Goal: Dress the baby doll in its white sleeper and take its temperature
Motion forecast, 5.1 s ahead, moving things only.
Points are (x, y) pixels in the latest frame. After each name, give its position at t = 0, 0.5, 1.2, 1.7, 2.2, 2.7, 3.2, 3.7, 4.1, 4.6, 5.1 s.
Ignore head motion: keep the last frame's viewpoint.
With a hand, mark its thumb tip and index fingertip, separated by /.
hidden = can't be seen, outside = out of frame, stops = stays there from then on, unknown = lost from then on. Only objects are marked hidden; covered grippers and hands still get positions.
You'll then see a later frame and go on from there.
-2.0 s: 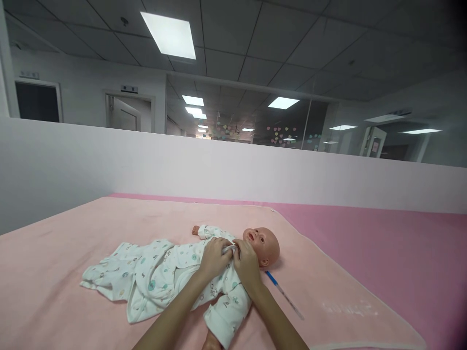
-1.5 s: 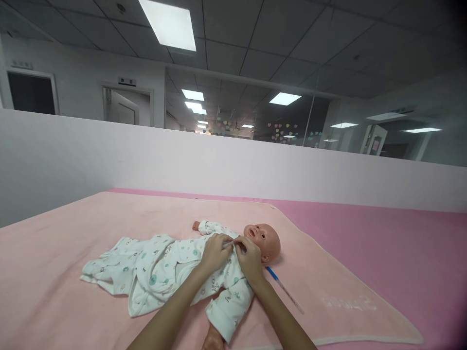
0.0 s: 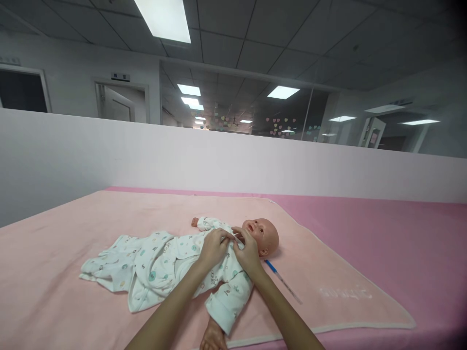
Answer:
left hand: (227, 239)/(236, 236) (228, 238)/(233, 238) (230, 239)/(233, 240) (214, 235)/(218, 233) (217, 246)/(219, 235) (215, 248)/(221, 238) (213, 247)/(222, 235) (213, 247)/(220, 232) (212, 240)/(218, 243) (202, 232)/(200, 249) (201, 253)/(205, 244)
right hand: (237, 242)/(231, 230) (238, 242)/(234, 229) (240, 241)/(232, 240) (224, 243)/(215, 241) (225, 242)/(219, 242) (223, 243)/(219, 243) (222, 244)/(218, 243) (222, 241)/(218, 243) (220, 244)/(216, 242) (203, 253)/(199, 251) (207, 247)/(203, 247)

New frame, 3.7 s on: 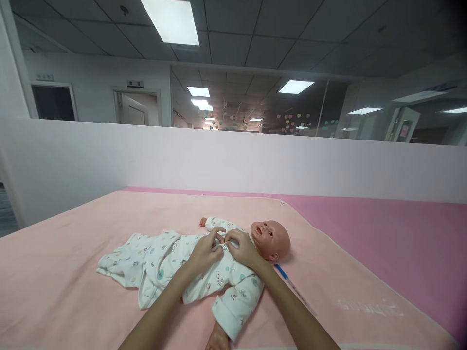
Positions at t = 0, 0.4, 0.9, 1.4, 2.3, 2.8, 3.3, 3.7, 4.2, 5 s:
left hand: (219, 249)/(226, 233) (219, 242)/(224, 245) (208, 234)/(206, 250) (207, 254)/(212, 245) (206, 253)/(213, 243) (203, 255)/(212, 242) (203, 256)/(212, 242) (204, 255)/(213, 245) (203, 256)/(212, 243) (204, 255)/(210, 249)
right hand: (229, 243)/(225, 245) (226, 245)/(222, 243) (209, 254)/(206, 252) (213, 249)/(209, 249) (212, 247)/(209, 250) (213, 246)/(210, 247) (213, 248)/(210, 248) (213, 248)/(210, 250) stops

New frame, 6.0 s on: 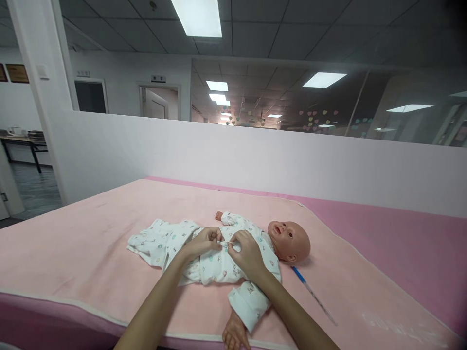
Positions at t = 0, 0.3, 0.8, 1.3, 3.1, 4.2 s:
clear thermometer with blue cap: (314, 295) (314, 295) (314, 295) (314, 295) (315, 285) (278, 241)
left hand: (222, 249)/(219, 242) (222, 250)/(214, 241) (222, 249)/(212, 241) (225, 244)/(228, 238) stops
right hand: (234, 244)/(233, 246) (233, 243)/(233, 247) (232, 244)/(232, 247) (233, 243)/(231, 244) (316, 275)/(321, 290) (289, 239)/(280, 245)

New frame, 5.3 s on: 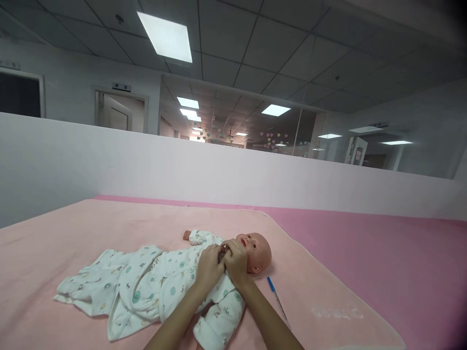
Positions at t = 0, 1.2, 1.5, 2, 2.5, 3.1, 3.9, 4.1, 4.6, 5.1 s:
left hand: (222, 256)/(226, 254) (221, 255)/(226, 248) (222, 256)/(227, 248) (221, 255)/(225, 255) (220, 256)/(226, 256) (220, 256)/(226, 256) (223, 253)/(227, 252) (224, 253)/(227, 251) (219, 251)/(221, 241) (220, 248)/(221, 243)

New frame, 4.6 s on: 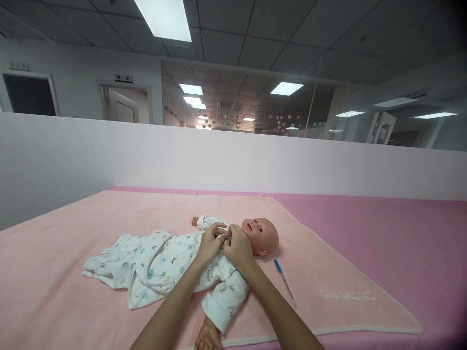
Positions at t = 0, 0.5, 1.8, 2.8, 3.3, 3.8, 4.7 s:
left hand: (225, 236)/(227, 227) (226, 233)/(227, 229) (221, 229)/(221, 224) (214, 242)/(214, 242) (213, 244)/(216, 241) (213, 241)/(214, 240) (212, 239)/(212, 241)
right hand: (232, 241)/(228, 237) (232, 238)/(227, 237) (232, 235)/(225, 229) (218, 243)/(215, 241) (219, 239)/(216, 240) (221, 243)/(214, 240) (218, 241)/(214, 239)

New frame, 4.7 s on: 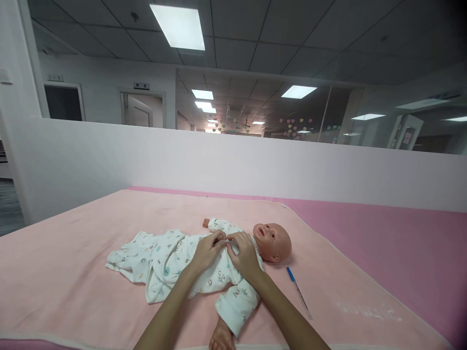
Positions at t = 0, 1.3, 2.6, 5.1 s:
white patterned baby sleeper: (185, 261) (187, 262) (188, 263) (216, 259)
left hand: (225, 242)/(225, 244) (220, 240)/(222, 244) (209, 255)/(211, 253) unknown
right hand: (230, 244)/(227, 242) (234, 241)/(228, 241) (233, 241)/(228, 242) (239, 241)/(233, 239)

